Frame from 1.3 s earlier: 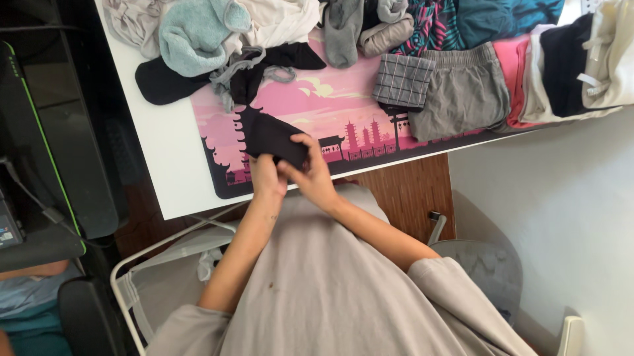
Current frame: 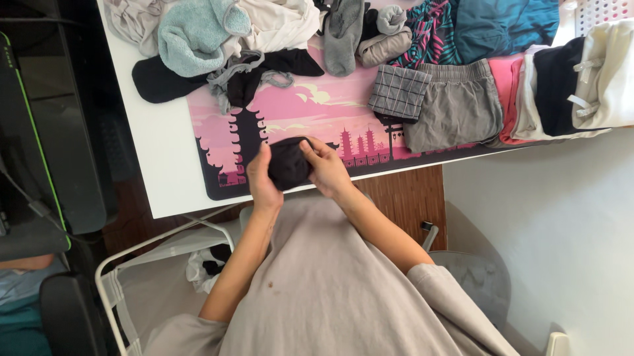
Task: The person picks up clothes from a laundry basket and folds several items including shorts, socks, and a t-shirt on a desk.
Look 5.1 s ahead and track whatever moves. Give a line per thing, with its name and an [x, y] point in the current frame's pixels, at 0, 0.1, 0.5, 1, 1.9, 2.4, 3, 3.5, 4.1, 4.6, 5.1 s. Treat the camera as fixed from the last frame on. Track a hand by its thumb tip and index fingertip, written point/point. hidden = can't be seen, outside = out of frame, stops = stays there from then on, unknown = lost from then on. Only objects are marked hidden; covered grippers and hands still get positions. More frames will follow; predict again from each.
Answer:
rolled black sock bundle: [289, 163] [290, 166] [315, 160] [300, 158] [310, 143] [339, 145] [408, 41] [407, 14] [389, 7] stops
flat gray sock: [343, 38] [343, 38] [343, 38] [343, 38] [343, 38] [343, 38] [346, 24] [307, 2] [312, 27] stops
light gray rolled socks: [391, 19] [391, 19] [391, 19] [391, 19] [391, 19] [391, 19] outside outside outside stops
small crumpled black sock: [369, 24] [369, 24] [369, 24] [369, 24] [369, 24] [369, 24] [369, 24] [369, 24] [333, 11] [290, 78] [275, 117]
black sock with small logo: hidden hidden hidden hidden hidden hidden outside outside outside outside [373, 48]
left hand: [261, 146]/[279, 143] [261, 149]/[282, 149] [274, 143]/[296, 143] [281, 151]/[271, 138] [285, 136]/[298, 138] [321, 115]/[322, 131] [355, 26]/outside [346, 26]/[343, 5] [335, 10]/outside [275, 69]/[271, 63] [258, 129]/[250, 109]
right hand: [304, 141]/[293, 139] [307, 145]/[296, 143] [332, 124]/[318, 115] [303, 156]/[304, 145] [356, 135]/[323, 137] [352, 121]/[349, 125] [381, 28]/outside outside [439, 2]/outside outside [379, 66]/[378, 47]

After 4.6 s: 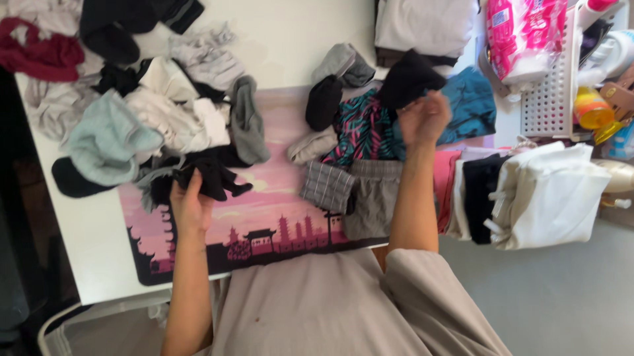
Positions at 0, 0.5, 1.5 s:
small crumpled black sock: [213, 181] [202, 212] [165, 258]
black sock with small logo: [409, 79] [290, 167] [249, 217]
left hand: [196, 173]/[194, 166] [185, 223]/[178, 202] [144, 260]/[148, 248]
right hand: [435, 88]/[423, 79] [303, 174]/[298, 162] [190, 248]/[189, 223]

